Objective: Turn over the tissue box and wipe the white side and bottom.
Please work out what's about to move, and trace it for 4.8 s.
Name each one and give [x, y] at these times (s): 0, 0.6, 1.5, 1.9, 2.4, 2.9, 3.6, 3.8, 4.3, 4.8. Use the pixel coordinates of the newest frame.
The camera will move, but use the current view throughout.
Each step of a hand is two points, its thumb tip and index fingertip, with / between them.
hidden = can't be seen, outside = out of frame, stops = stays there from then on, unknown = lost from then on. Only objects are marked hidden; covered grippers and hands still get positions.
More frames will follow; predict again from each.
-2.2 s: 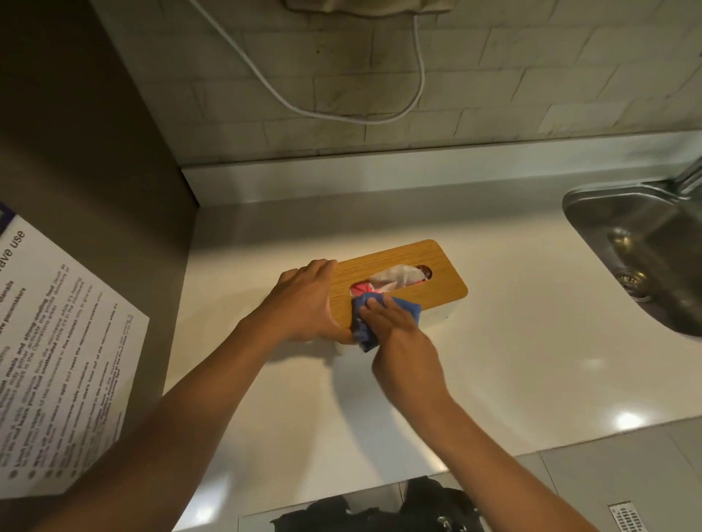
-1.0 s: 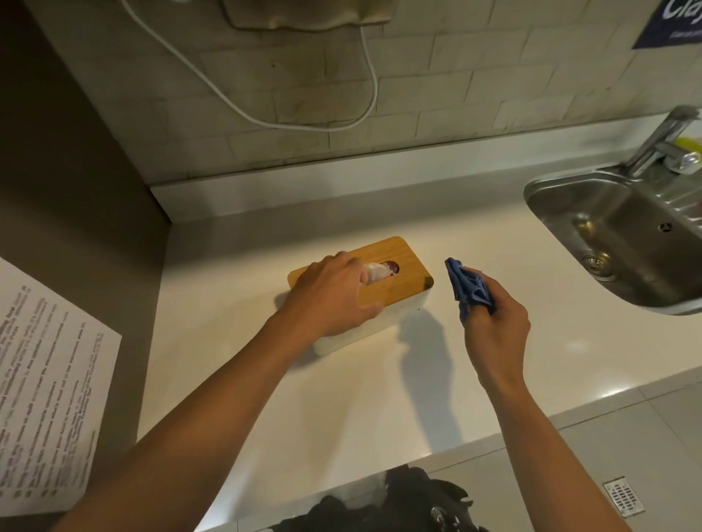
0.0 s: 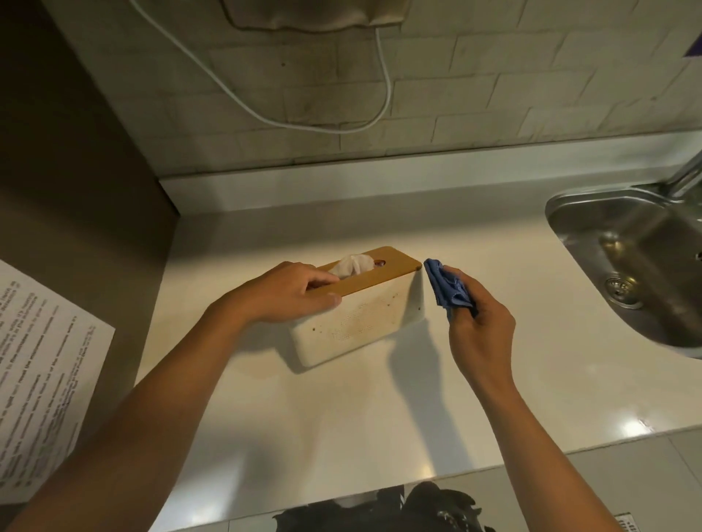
white tissue box with wooden lid: [358, 305] [352, 301] [351, 292] [348, 289] [349, 288] stops
blue cloth: [448, 287] [419, 279] [409, 305] [386, 293] [397, 286] [404, 270] [351, 302] [351, 275] [323, 297] [338, 325]
left hand: [341, 297]/[346, 283] [332, 272]/[349, 267] [335, 263]/[346, 264] [331, 258]/[343, 263] [332, 258]/[343, 263] [321, 237]/[346, 262] [313, 225]/[349, 261] [311, 224]/[347, 263] [312, 225]/[349, 261] [317, 227]/[351, 262]
right hand: [463, 309]/[447, 270] [430, 300]/[423, 263] [409, 341]/[399, 297] [384, 332]/[374, 289] [403, 322]/[387, 281] [419, 304]/[409, 262] [360, 335]/[340, 296] [340, 301]/[338, 266] [320, 330]/[309, 289] [344, 358]/[327, 319]

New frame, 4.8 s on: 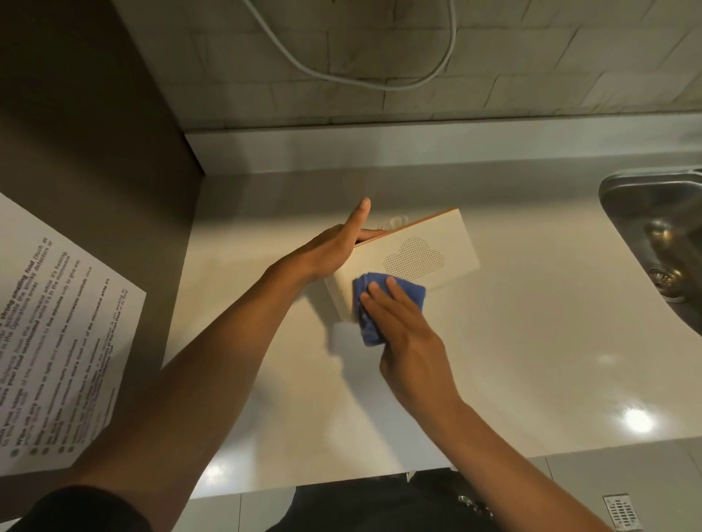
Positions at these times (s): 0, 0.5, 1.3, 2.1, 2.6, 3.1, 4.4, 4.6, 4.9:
blue cloth: [385, 304] [400, 291] [386, 270] [416, 289] [439, 272] [419, 256] [461, 228] [443, 251] [449, 265]
left hand: [374, 196]/[400, 237] [373, 196]/[394, 235] [366, 193]/[392, 228] [383, 207]/[391, 252] [385, 222]/[386, 248] [390, 224]/[385, 247] [393, 226]/[400, 231] [406, 208]/[395, 220] [446, 186]/[415, 223]
right hand: [388, 339]/[374, 297] [393, 322]/[386, 284] [381, 302]/[372, 260] [413, 322]/[404, 281] [434, 302]/[426, 263] [409, 283]/[405, 246] [455, 249]/[450, 210] [440, 278]/[430, 240] [447, 293]/[436, 254]

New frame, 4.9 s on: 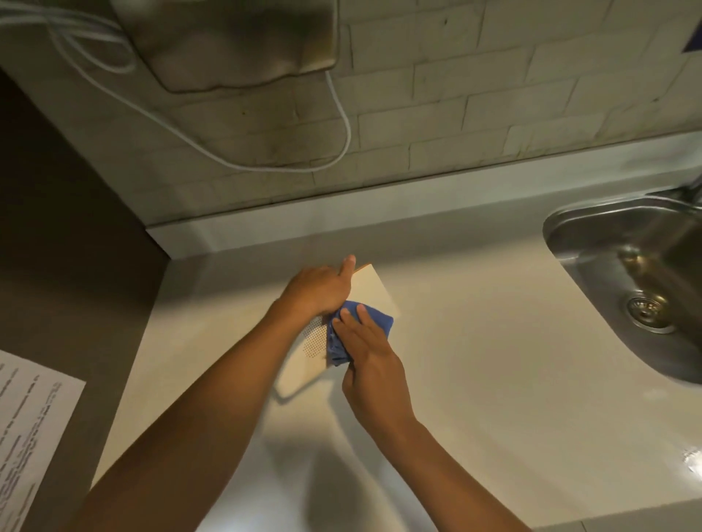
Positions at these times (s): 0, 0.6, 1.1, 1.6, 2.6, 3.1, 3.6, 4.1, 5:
white tissue box with wooden lid: [331, 327] [325, 305] [320, 309] [311, 312] [309, 313] [306, 315] [302, 320] [306, 317] [313, 314]
blue cloth: [355, 330] [405, 319] [398, 315] [368, 316] [344, 328] [362, 321] [348, 312] [344, 338] [322, 356]
left hand: [350, 253]/[338, 288] [272, 259]/[305, 289] [275, 246]/[315, 278] [252, 252]/[293, 294] [252, 258]/[287, 302] [257, 260]/[292, 301] [240, 267]/[280, 292] [257, 263]/[288, 304] [266, 261]/[283, 304]
right hand: [357, 358]/[339, 321] [414, 355]/[412, 303] [405, 349]/[402, 299] [380, 346]/[366, 303] [361, 350]/[339, 317] [380, 352]/[361, 311] [364, 346]/[339, 302] [358, 369]/[339, 327] [331, 374]/[314, 344]

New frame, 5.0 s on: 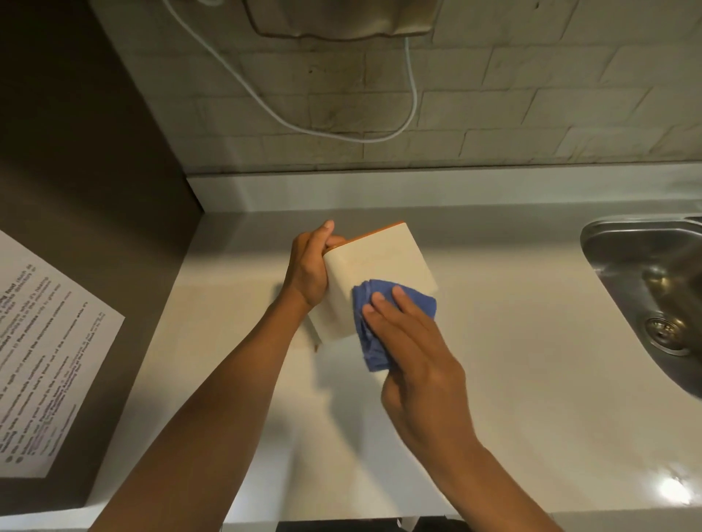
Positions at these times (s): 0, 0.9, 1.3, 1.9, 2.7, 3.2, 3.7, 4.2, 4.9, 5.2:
white tissue box with wooden lid: [370, 281] [375, 284] [380, 283] [364, 287] [373, 279] [357, 276] [348, 295] [367, 305] [320, 318] [300, 315]
blue cloth: [387, 319] [395, 308] [386, 302] [404, 272] [369, 302] [426, 272] [359, 318] [357, 361] [431, 304] [426, 313]
left hand: [332, 221]/[341, 266] [344, 227]/[360, 270] [350, 227]/[361, 271] [342, 228]/[357, 270] [338, 224]/[340, 265] [325, 221]/[340, 258] [319, 242]/[332, 287] [361, 309]/[348, 300] [272, 335]/[291, 299] [257, 317]/[269, 299]
right hand: [395, 338]/[380, 306] [407, 328]/[394, 298] [392, 325]/[380, 292] [413, 302]/[399, 259] [369, 322]/[360, 294] [446, 307]/[431, 258] [359, 338]/[346, 305] [376, 359]/[362, 342] [433, 313]/[435, 281] [428, 326]/[426, 293]

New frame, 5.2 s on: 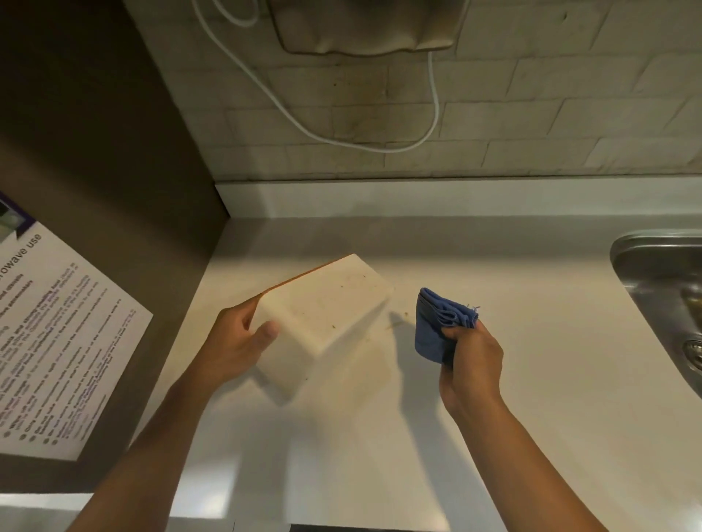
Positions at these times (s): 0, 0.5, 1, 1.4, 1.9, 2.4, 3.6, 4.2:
white tissue box with wooden lid: [316, 320] [323, 316] [339, 321] [354, 326] [358, 324] stops
blue cloth: [441, 324] [447, 315] [445, 321] [381, 368] [386, 343] [364, 324] [369, 318] [375, 383]
left hand: [274, 320]/[287, 303] [255, 284]/[281, 295] [289, 280]/[306, 296] [300, 287]/[314, 303] [307, 283]/[323, 306] [311, 278]/[316, 307] [315, 275]/[318, 297] [300, 274]/[315, 301]
right hand: [443, 337]/[442, 304] [453, 329]/[446, 296] [453, 328]/[444, 295] [390, 394]/[385, 348] [399, 371]/[387, 327] [377, 355]/[357, 307] [385, 347]/[366, 302] [400, 396]/[369, 372]

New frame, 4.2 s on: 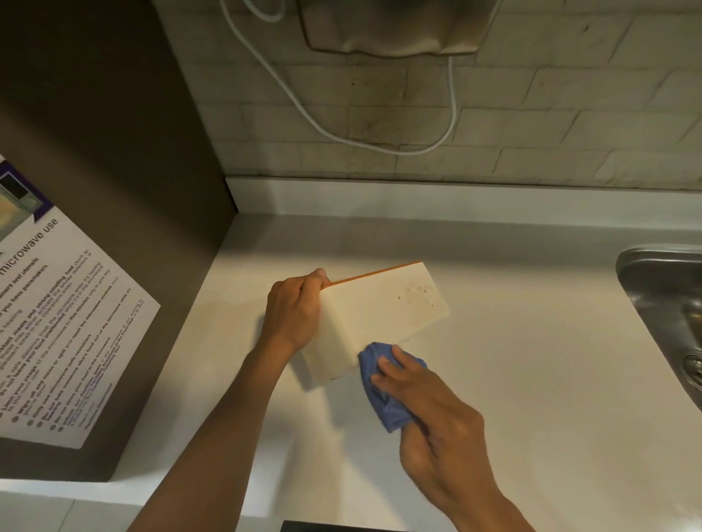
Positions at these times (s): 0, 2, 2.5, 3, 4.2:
white tissue box with wooden lid: [369, 320] [378, 329] stops
blue cloth: [388, 384] [389, 318] [418, 315] [433, 324] [407, 298]
left hand: [314, 271]/[326, 299] [325, 301]/[331, 322] [323, 302]/[331, 322] [325, 304]/[329, 323] [325, 312]/[336, 322]
right hand: [413, 398]/[382, 372] [395, 342]/[385, 296] [399, 327]/[404, 308] [413, 326]/[417, 306] [393, 318]/[387, 294]

